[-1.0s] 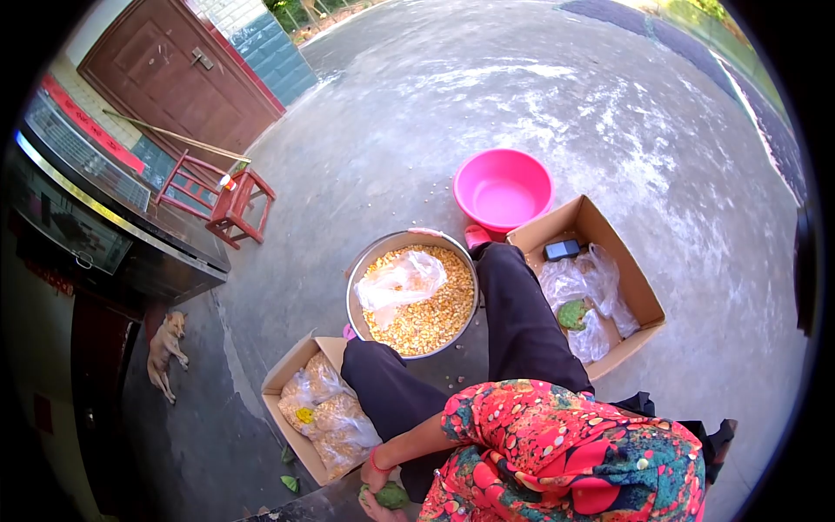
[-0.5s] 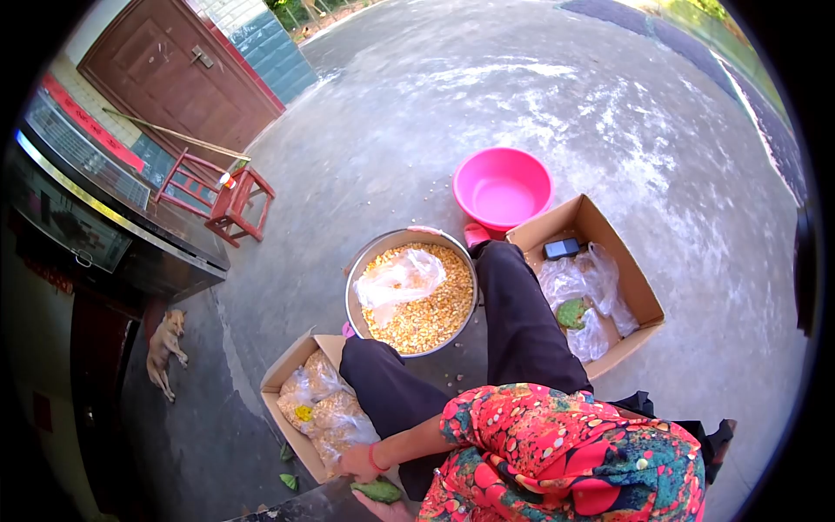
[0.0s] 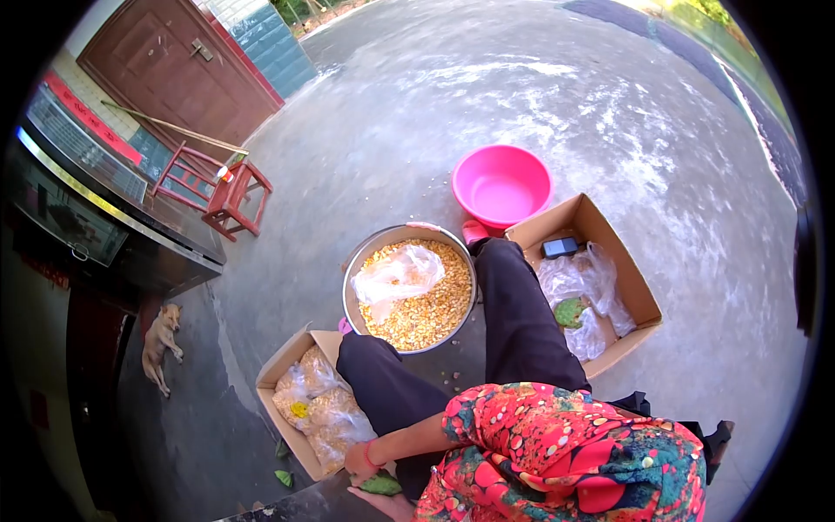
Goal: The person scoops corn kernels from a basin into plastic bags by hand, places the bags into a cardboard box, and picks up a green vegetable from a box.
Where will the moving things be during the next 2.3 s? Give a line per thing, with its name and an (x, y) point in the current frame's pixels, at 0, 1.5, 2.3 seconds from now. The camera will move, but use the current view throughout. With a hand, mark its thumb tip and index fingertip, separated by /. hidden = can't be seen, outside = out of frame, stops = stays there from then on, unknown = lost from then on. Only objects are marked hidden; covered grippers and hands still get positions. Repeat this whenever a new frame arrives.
left hand: (370, 477)/(375, 476) (434, 369)/(437, 373) (456, 378)/(454, 388)
right hand: (357, 482)/(359, 471) (439, 374)/(442, 362) (460, 386)/(462, 380)

